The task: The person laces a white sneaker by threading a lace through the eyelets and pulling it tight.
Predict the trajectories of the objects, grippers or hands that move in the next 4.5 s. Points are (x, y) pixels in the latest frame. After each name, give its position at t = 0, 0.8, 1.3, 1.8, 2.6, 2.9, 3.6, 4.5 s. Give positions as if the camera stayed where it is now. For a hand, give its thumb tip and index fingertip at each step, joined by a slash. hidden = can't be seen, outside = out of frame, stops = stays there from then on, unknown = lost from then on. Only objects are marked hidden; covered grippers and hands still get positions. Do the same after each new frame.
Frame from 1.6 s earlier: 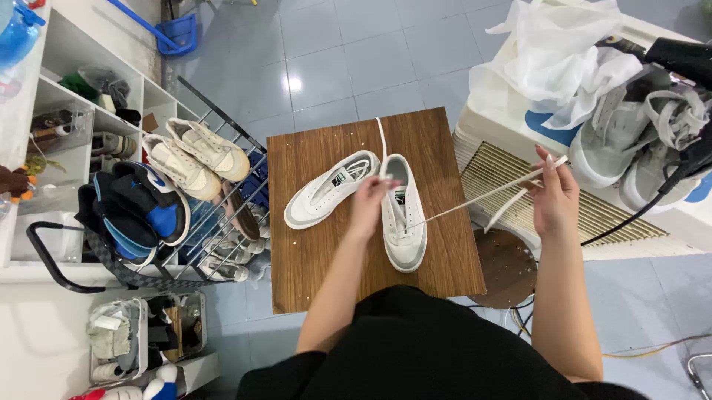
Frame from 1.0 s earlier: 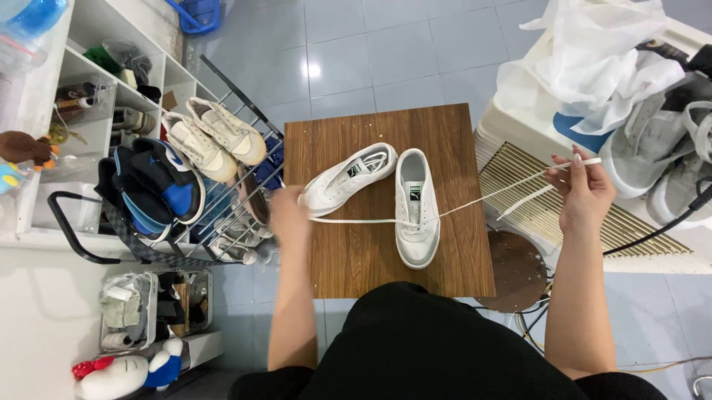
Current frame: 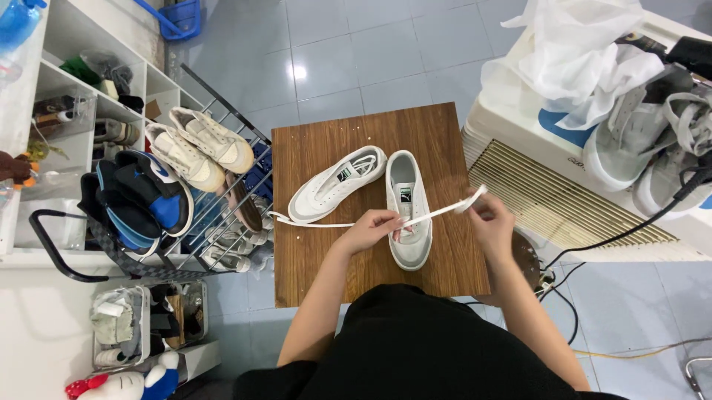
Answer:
white shoelace: (421, 219) (397, 228) (395, 239) (417, 239) (405, 251) (411, 248) (384, 217) (379, 217)
left hand: (401, 223)/(408, 231) (310, 231)/(322, 250) (377, 227)/(377, 218) (406, 228)/(409, 229) (410, 233)/(409, 229) (408, 227)/(411, 229) (285, 173)/(288, 172) (330, 194)/(338, 197)
right hand: (468, 208)/(470, 191) (468, 210)/(469, 203) (424, 222)/(428, 215) (421, 229)/(425, 216) (419, 235)/(415, 216) (415, 237)/(420, 218) (407, 232)/(416, 223) (408, 242)/(412, 225)

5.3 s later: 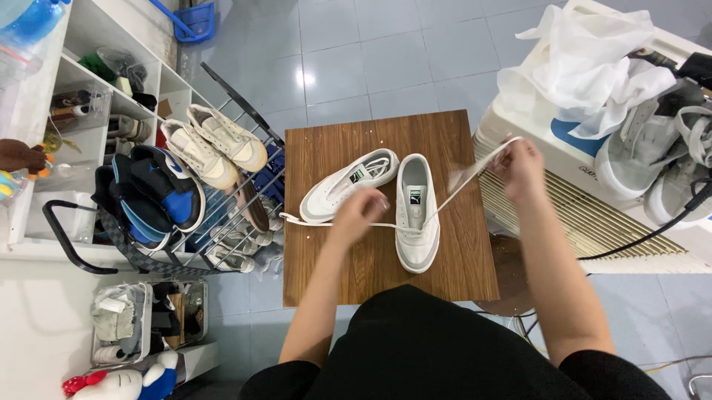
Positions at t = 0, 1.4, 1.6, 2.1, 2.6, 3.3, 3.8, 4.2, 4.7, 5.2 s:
white shoelace: (426, 222) (383, 216) (382, 216) (388, 215) (369, 231) (382, 238) stops
left hand: (380, 208)/(379, 196) (356, 200)/(357, 196) (354, 200)/(354, 193) (350, 204)/(350, 196) (373, 217)/(367, 212) (396, 227)/(393, 224) (396, 226)/(390, 223) (396, 225)/(390, 223) (399, 229)/(395, 228) (403, 232)/(393, 222)
right hand: (510, 139)/(504, 142) (397, 224)/(389, 223) (397, 228)/(390, 228) (403, 222)/(393, 224) (371, 238)/(359, 234) (413, 218)/(412, 211) (413, 227)/(413, 222) stops

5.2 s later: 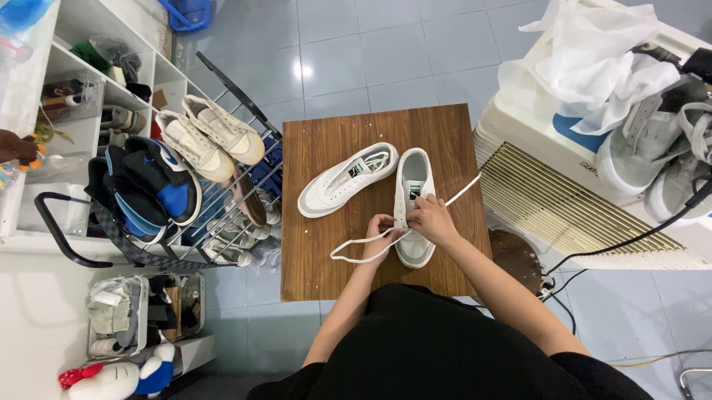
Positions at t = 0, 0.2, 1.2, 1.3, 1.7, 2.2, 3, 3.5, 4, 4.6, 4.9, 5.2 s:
white shoelace: (385, 239) (383, 239) (381, 235) (384, 234) (393, 232) (441, 185) (426, 221) (431, 218) (428, 214) (429, 202) (427, 198) (433, 199)
left hand: (402, 230)/(392, 221) (402, 232)/(392, 220) (403, 233)/(410, 210) (403, 231)/(409, 210) (402, 235)/(404, 216) (407, 239)/(406, 217) (407, 228)/(402, 224) (417, 213)/(420, 211) (418, 217)/(417, 213) (417, 216)/(415, 213) (418, 214)/(416, 210) (426, 209)/(430, 201)
right hand: (411, 226)/(410, 223) (413, 224)/(412, 221) (416, 227)/(415, 225) (415, 227)/(416, 225) (423, 207)/(424, 207) (582, 61)/(591, 61) (411, 264)/(438, 227) (414, 244)/(443, 214) (428, 218)/(430, 219) (431, 207)/(431, 203) (427, 208)/(427, 202) (419, 222)/(414, 219)

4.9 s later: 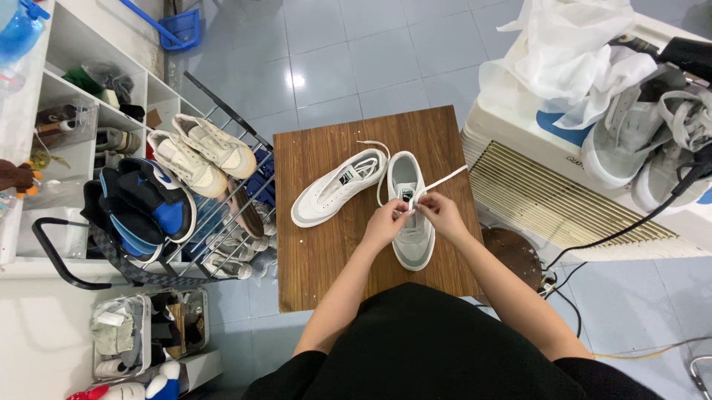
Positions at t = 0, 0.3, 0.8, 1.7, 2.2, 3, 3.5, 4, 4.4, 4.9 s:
white shoelace: (417, 198) (423, 198) (425, 207) (419, 218) (434, 209) (422, 205) (405, 206) (389, 231) (393, 232) (414, 230)
left hand: (410, 214)/(407, 210) (416, 208)/(420, 200) (410, 228)/(409, 221) (301, 203)/(301, 187) (432, 214)/(436, 214) (423, 205)/(430, 204) (374, 202)/(385, 206) (338, 235)/(343, 247) (369, 222)/(371, 216) (412, 223)/(416, 217)
right hand: (418, 208)/(418, 202) (411, 221)/(406, 219) (441, 191)/(435, 198) (534, 155)/(531, 168) (541, 150)/(552, 139) (435, 219)/(431, 192) (449, 207)/(450, 196) (437, 217)/(443, 213) (428, 222)/(431, 215) (432, 222)/(438, 211)

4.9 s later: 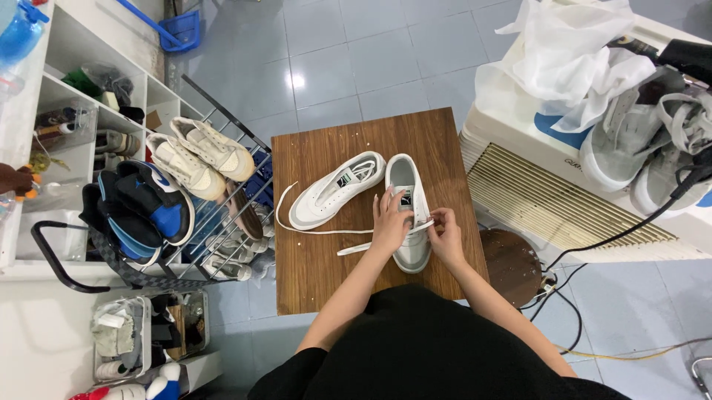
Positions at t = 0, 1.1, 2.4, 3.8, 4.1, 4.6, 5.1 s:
white shoelace: (409, 231) (357, 212) (397, 228) (375, 215) (374, 224) (371, 230) (362, 241)
left hand: (408, 225)/(412, 218) (245, 199)/(246, 197) (392, 226)/(390, 222) (328, 192)/(328, 182) (346, 206)/(347, 195) (366, 222)/(368, 211) (374, 220)/(373, 216)
right hand: (428, 223)/(434, 213) (416, 226)/(413, 211) (408, 211)/(411, 205) (382, 222)/(372, 215) (378, 232)/(369, 226) (369, 236)/(361, 234) (365, 224)/(359, 216)

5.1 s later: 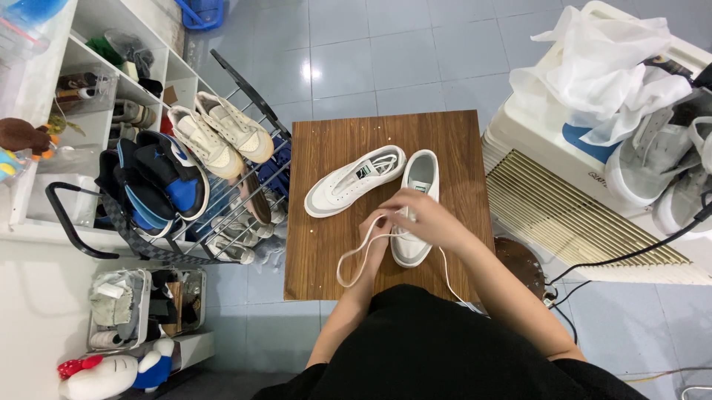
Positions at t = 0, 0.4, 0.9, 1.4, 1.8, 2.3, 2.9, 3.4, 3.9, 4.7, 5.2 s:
white shoelace: (380, 236) (386, 237) (393, 229) (407, 228) (438, 203) (438, 216) (424, 223) (440, 223) (446, 228) (451, 231) (441, 230)
white sneaker with grey toe: (416, 209) (416, 209) (416, 210) (418, 208) (418, 208) (418, 209) (419, 211) (418, 212) (420, 215) (433, 211) (430, 212)
left hand: (392, 217)/(392, 213) (397, 215)/(394, 212) (402, 220)/(400, 218) (406, 230)/(395, 213) (406, 230)/(395, 212) (403, 225)/(397, 213) (413, 208)/(416, 201) (413, 206)/(414, 197) (425, 190)/(421, 188) (447, 219)/(449, 214) (423, 198)/(425, 194)
right hand: (390, 218)/(384, 210) (414, 217)/(413, 214) (410, 222)/(410, 219) (455, 186)/(455, 186) (654, 123)/(654, 130) (522, 195)/(531, 180) (425, 224)/(431, 224) (463, 208)/(459, 215) (464, 225)/(459, 232) (454, 243)/(449, 239) (458, 248)/(460, 260)

